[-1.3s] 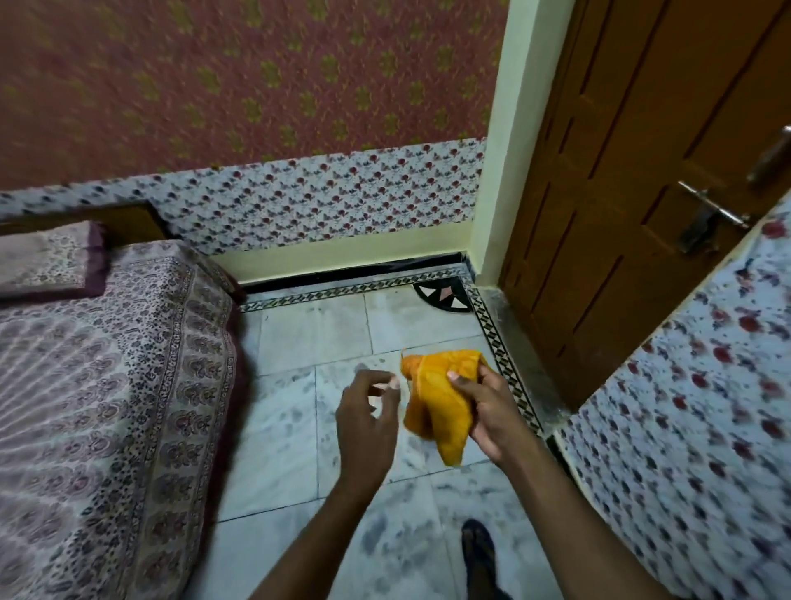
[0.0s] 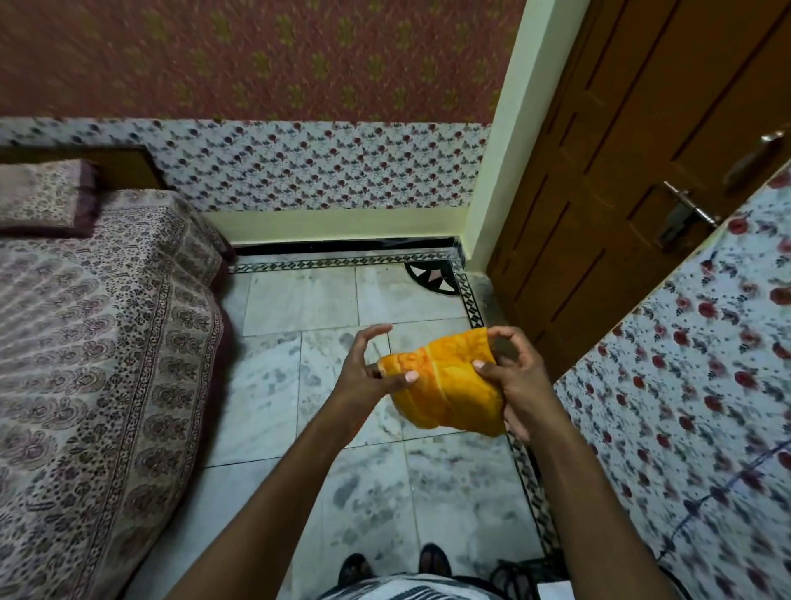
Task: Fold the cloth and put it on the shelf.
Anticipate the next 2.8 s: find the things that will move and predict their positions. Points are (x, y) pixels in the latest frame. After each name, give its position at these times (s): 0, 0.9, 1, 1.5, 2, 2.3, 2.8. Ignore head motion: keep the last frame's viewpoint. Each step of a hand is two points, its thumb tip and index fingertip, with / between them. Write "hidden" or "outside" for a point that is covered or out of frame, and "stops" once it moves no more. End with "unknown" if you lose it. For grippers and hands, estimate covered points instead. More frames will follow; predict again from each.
yellow-orange cloth: (446, 385) (444, 391) (454, 403) (591, 561) outside outside outside
left hand: (416, 377)/(392, 330) (413, 373)/(420, 359) (422, 389)/(429, 375) (569, 504)/(563, 478) outside outside outside
right hand: (471, 364)/(483, 333) (469, 414)/(472, 371) (493, 412)/(485, 387) (635, 549)/(651, 541) outside outside outside

